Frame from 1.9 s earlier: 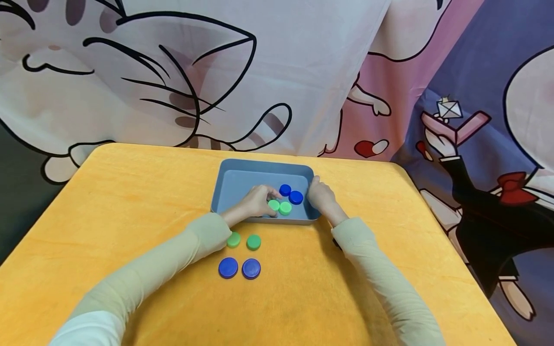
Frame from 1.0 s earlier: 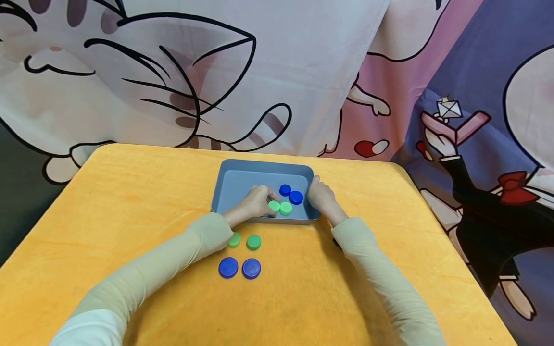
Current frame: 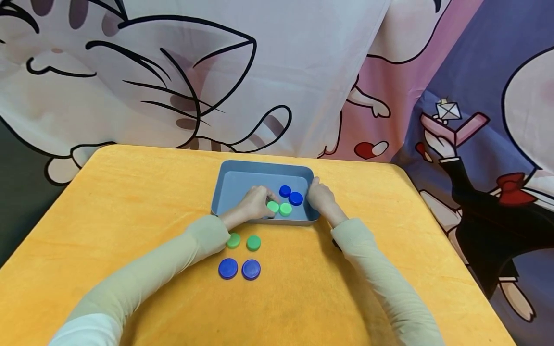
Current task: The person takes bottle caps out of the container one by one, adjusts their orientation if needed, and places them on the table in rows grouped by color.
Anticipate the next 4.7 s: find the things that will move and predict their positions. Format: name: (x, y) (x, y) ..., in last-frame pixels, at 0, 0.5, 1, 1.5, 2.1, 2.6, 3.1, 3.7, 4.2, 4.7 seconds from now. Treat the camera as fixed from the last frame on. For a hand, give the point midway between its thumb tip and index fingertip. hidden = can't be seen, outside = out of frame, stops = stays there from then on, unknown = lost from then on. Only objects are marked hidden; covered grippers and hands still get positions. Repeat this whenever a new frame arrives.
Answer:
light green bottle cap: (273, 207) (272, 207) (275, 207) (276, 215) (278, 229) (278, 240) (274, 243) stops
left hand: (276, 209) (275, 210) (279, 212) (280, 219) (282, 233) (282, 245) (279, 248) stops

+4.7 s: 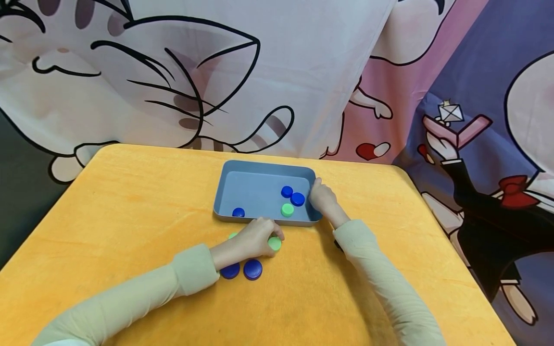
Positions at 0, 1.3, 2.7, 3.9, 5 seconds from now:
left hand: (279, 248) (272, 225) (246, 210) (241, 212) (247, 207)

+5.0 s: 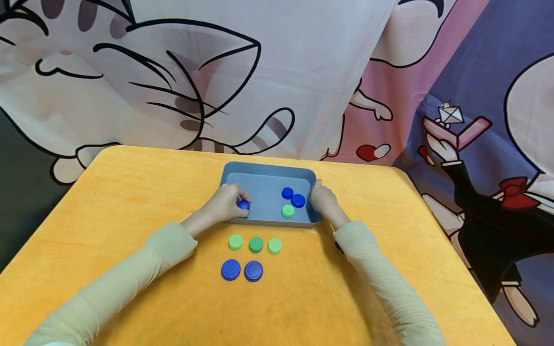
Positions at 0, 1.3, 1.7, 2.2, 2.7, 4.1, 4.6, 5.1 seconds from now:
small blue bottle cap: (244, 205) (270, 223) (272, 232) (275, 246) (277, 264) (276, 269) stops
left hand: (248, 208) (275, 228) (279, 236) (283, 252) (282, 269) (283, 278) stops

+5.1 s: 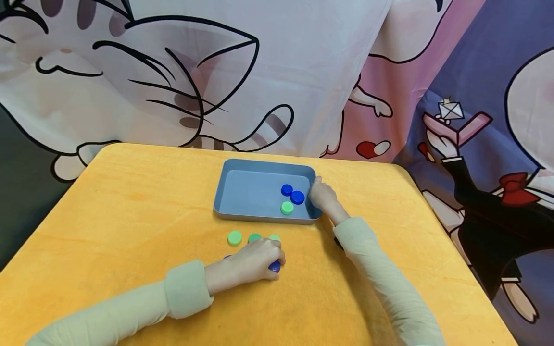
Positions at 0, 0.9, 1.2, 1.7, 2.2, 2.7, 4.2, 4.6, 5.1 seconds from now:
left hand: (281, 273) (291, 256) (291, 244) (294, 225) (300, 210) (298, 206) (293, 209) (294, 208) (298, 210)

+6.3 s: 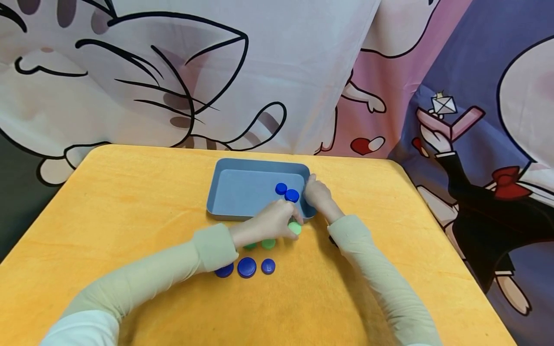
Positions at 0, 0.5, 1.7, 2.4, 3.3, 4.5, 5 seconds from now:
light green bottle cap: (294, 229) (292, 238) (290, 243) stops
left hand: (301, 232) (296, 243) (295, 249) (296, 235) (292, 200) (289, 191) (285, 193)

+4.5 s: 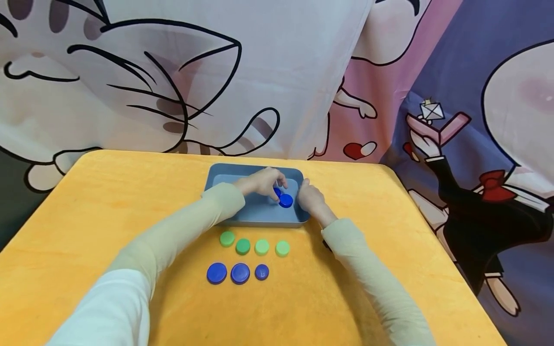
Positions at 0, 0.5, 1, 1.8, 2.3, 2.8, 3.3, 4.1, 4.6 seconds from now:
small blue bottle cap: (277, 191) (276, 193) (276, 192) (281, 188) (282, 200) (285, 219) (283, 245) (281, 264) (280, 267)
left hand: (282, 195) (279, 197) (278, 196) (284, 193) (286, 206) (290, 225) (288, 252) (286, 275) (284, 278)

